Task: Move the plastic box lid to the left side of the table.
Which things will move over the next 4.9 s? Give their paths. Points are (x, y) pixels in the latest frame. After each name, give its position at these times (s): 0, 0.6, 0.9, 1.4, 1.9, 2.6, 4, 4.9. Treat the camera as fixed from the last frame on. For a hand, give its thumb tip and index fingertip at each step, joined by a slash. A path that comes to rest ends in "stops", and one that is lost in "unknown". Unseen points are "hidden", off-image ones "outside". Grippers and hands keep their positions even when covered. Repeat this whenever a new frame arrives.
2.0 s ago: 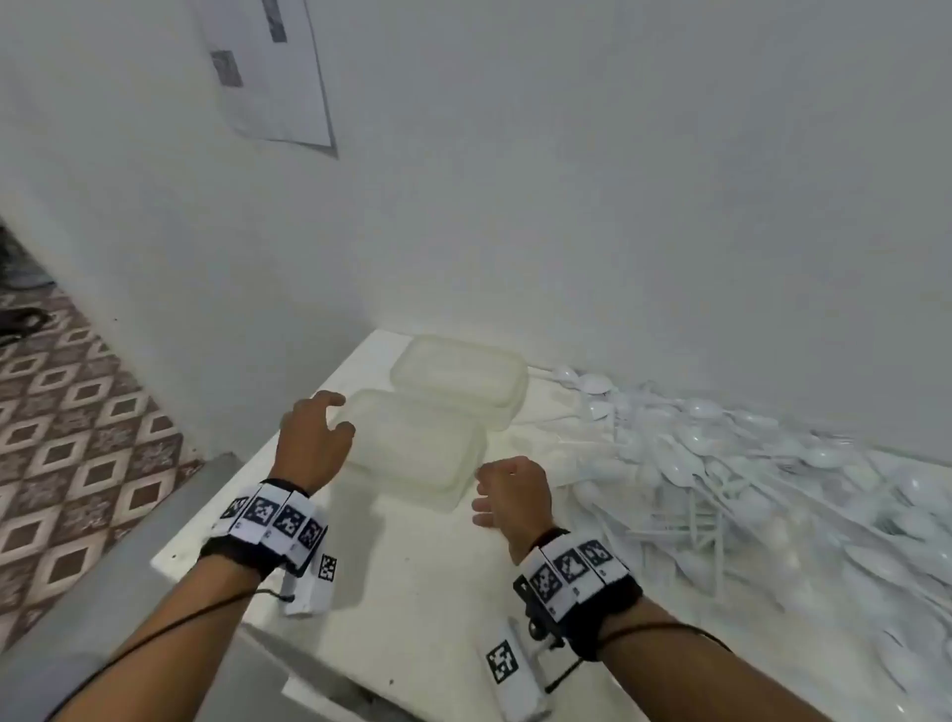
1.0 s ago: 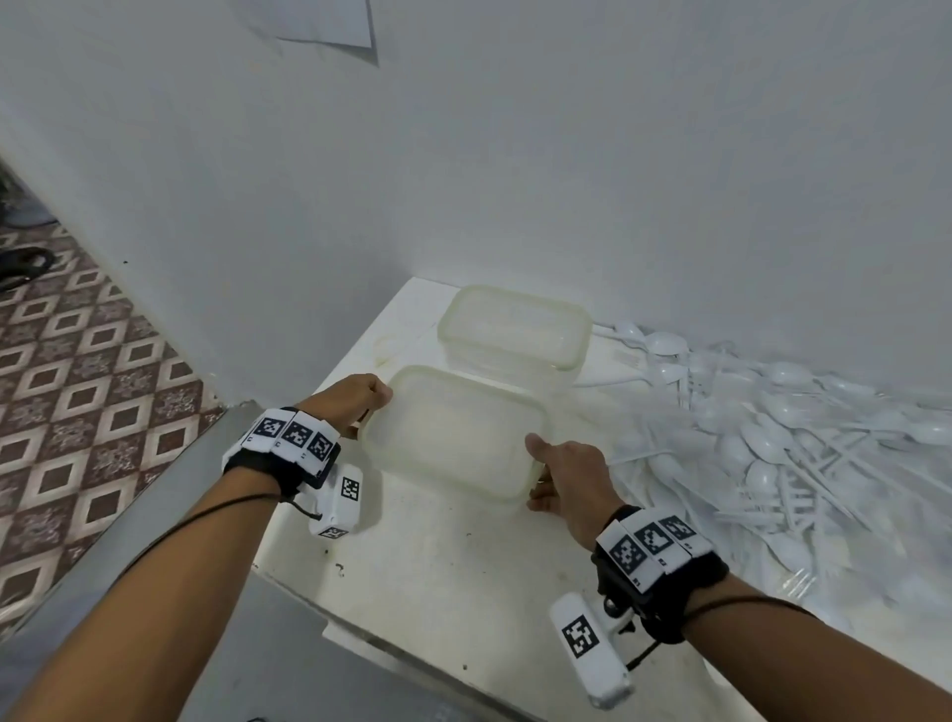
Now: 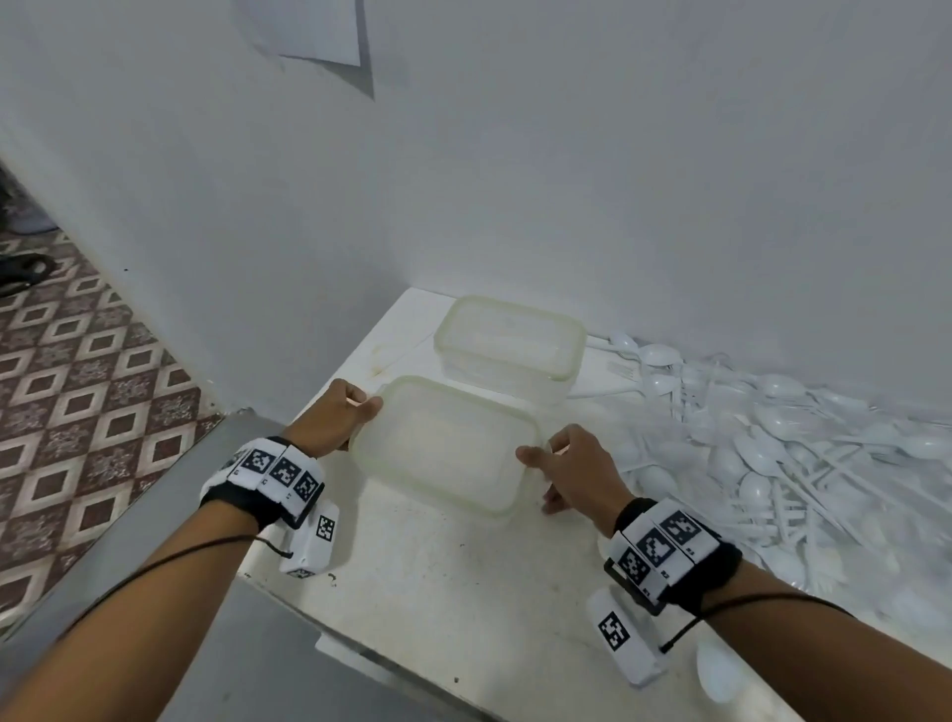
translucent lid with green rim: (445, 444) (448, 449) (447, 452) (450, 443) (459, 405) (419, 524) (428, 528) (428, 528)
clear plastic box: (445, 454) (449, 459) (447, 461) (451, 455) (461, 431) (470, 427) (464, 413) outside
left hand: (381, 395)/(366, 410) (414, 465)/(411, 476) (410, 468)/(414, 477) (413, 461)/(421, 474) (425, 439)/(399, 449) (347, 487)/(350, 478) (387, 383)/(390, 390) outside
right hand: (519, 446)/(547, 454) (476, 390)/(502, 406) (473, 394)/(500, 403) (473, 391)/(506, 390) (485, 360)/(481, 343) (420, 604)/(399, 586) (535, 441)/(554, 462) outside

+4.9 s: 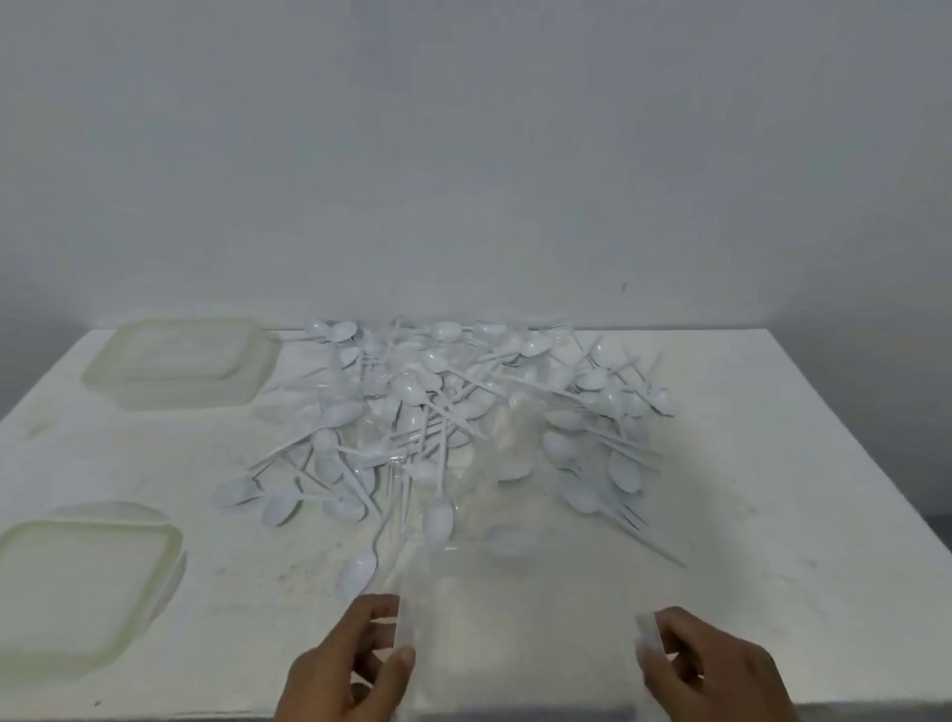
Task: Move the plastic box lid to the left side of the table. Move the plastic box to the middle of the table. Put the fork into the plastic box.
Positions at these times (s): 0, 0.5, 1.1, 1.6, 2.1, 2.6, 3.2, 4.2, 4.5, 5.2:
clear plastic box: (525, 625) (538, 623) (552, 621) (523, 564) stops
stack of white plastic cutlery: hidden hidden hidden hidden hidden hidden hidden (608, 374) (592, 396) (579, 397)

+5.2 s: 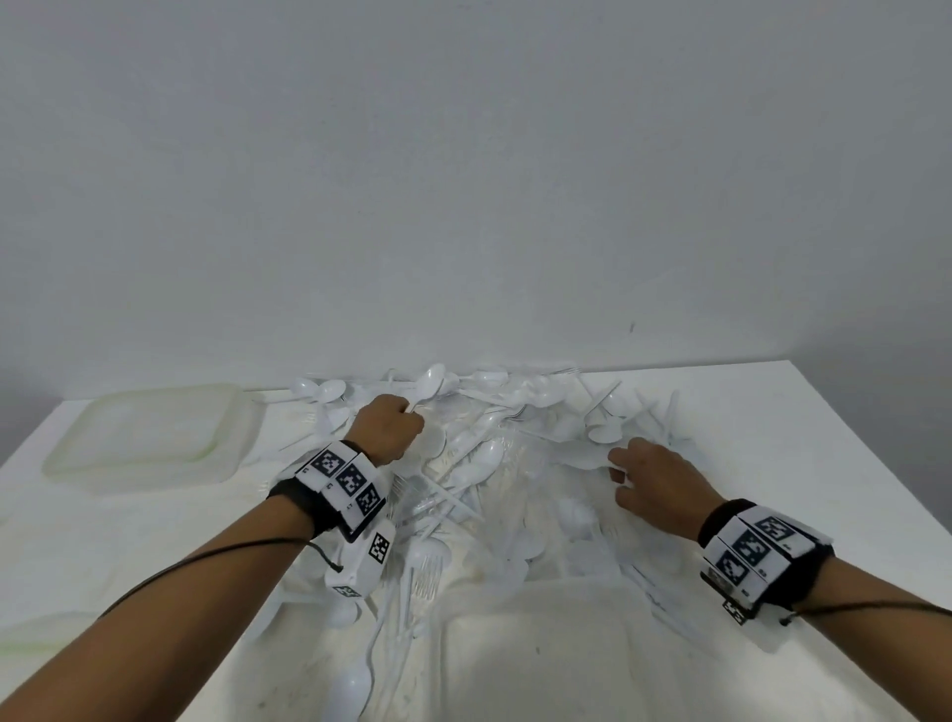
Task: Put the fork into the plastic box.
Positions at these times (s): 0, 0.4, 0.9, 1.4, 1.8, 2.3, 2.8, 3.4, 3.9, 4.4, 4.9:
stack of white plastic cutlery: (592, 459) (628, 456) (639, 444) (611, 443) (460, 428) (408, 449) (458, 411) (489, 446) (481, 477) (491, 486) (484, 492)
left hand: (415, 424)/(411, 430) (473, 388)/(469, 396) (475, 391)/(460, 388) (413, 390)/(415, 398) (343, 413)/(341, 425) (328, 464)/(317, 465) (449, 438)/(473, 435) (468, 445)/(479, 461) (455, 419)/(466, 406) (492, 420)/(481, 398) (460, 444)/(486, 404)
right hand: (617, 485)/(625, 482) (644, 475)/(661, 479) (655, 471)/(670, 475) (634, 457)/(644, 470) (478, 451)/(486, 455) (436, 463)/(446, 465) (448, 409)/(445, 433) (473, 444)/(460, 461) (462, 470)/(445, 473) (460, 483)/(460, 476) (481, 470)/(454, 496)

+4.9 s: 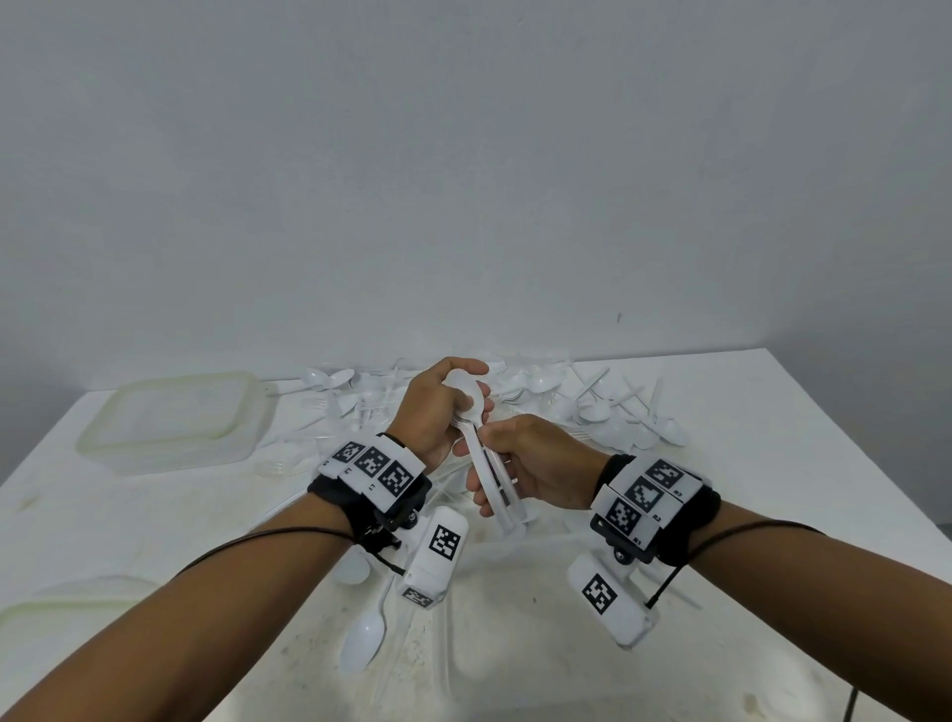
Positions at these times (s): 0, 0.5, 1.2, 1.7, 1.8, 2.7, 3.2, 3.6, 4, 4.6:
stack of white plastic cutlery: (485, 450) (498, 458) (516, 516) (532, 645) (537, 650) (551, 672) (540, 682) (564, 665) stops
left hand: (462, 413)/(486, 378) (479, 399)/(477, 381) (484, 515)/(487, 500) (506, 660)/(480, 640) (511, 665)/(484, 641) (534, 673)/(546, 651) (527, 675)/(535, 641) (528, 624)/(536, 615) (440, 506)/(467, 517) (445, 500)/(464, 508)
right hand: (482, 433)/(458, 457) (480, 450)/(482, 463) (524, 523)/(529, 538) (557, 651)/(572, 645) (559, 648)/(566, 629) (594, 643)/(602, 657) (574, 663)/(576, 654) (590, 514)/(591, 517) (685, 403)/(648, 372) (628, 408)/(607, 397)

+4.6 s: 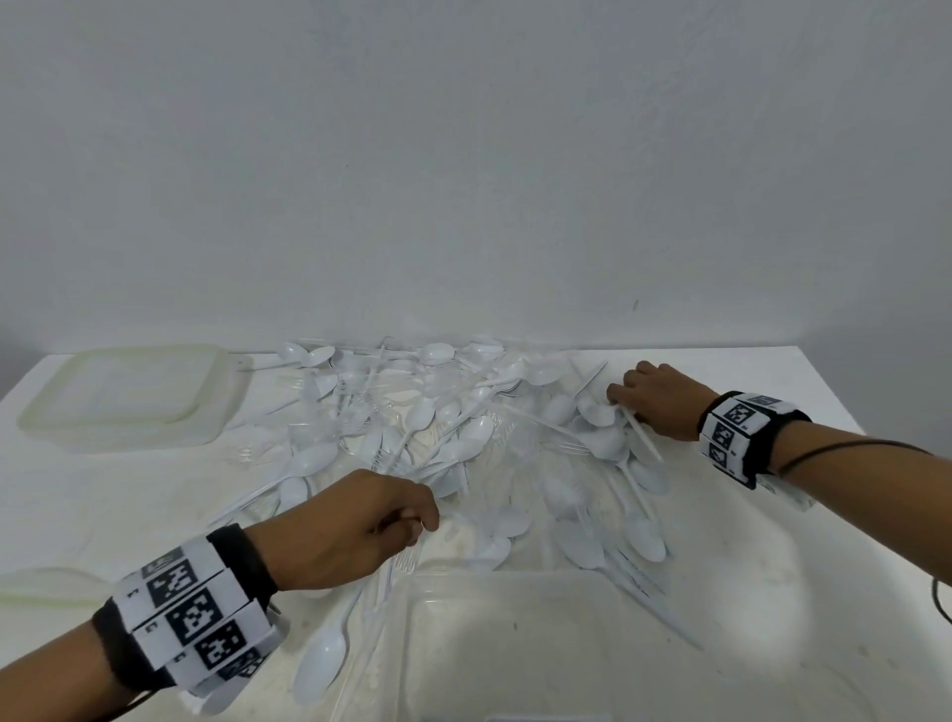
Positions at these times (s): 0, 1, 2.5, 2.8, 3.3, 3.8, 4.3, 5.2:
bunch of white plastic spoons: (631, 417) (583, 403) (638, 394) (607, 392) (545, 404) (581, 397) (590, 397) (581, 380)
left hand: (417, 521)/(438, 532) (415, 437)/(403, 416) (472, 408)/(465, 412) (429, 392)/(430, 399) (426, 411)/(405, 427) (460, 435)/(444, 432) (439, 432)/(439, 432) (443, 408)/(427, 423)
right hand: (637, 409)/(615, 394) (617, 416)/(613, 417) (668, 421)/(663, 441) (636, 418)/(644, 436) (574, 438)/(575, 426) (605, 415)/(622, 424) (615, 422)/(630, 426) (592, 407)/(611, 416)

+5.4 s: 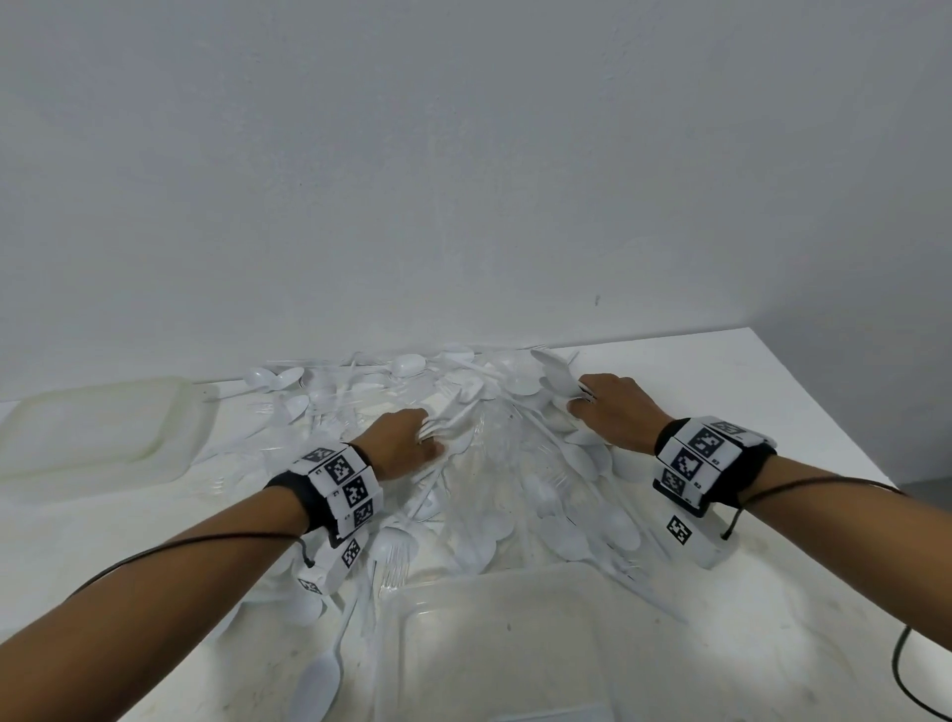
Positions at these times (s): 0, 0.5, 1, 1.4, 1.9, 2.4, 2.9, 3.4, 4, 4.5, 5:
bunch of white plastic spoons: (562, 378) (575, 383) (557, 376) (528, 371) (496, 368) (497, 380) (487, 415) (488, 430) (485, 414) stops
left hand: (440, 442)/(426, 440) (460, 458)/(436, 445) (429, 405)/(424, 412) (439, 377)/(433, 385) (488, 412)/(506, 401) (484, 435)/(489, 396) (439, 331)/(406, 314) (471, 331)/(471, 357) (464, 397)/(468, 379) (453, 358)/(446, 368) (442, 383)/(454, 396)
right hand: (576, 403)/(597, 409) (590, 409)/(615, 413) (552, 398)/(561, 413) (510, 386)/(513, 395) (452, 371)/(462, 387) (470, 396)/(460, 410) (458, 413)/(470, 437) (442, 465)/(458, 457) (453, 445)/(462, 437) (447, 443)/(457, 436) (438, 422)/(444, 424)

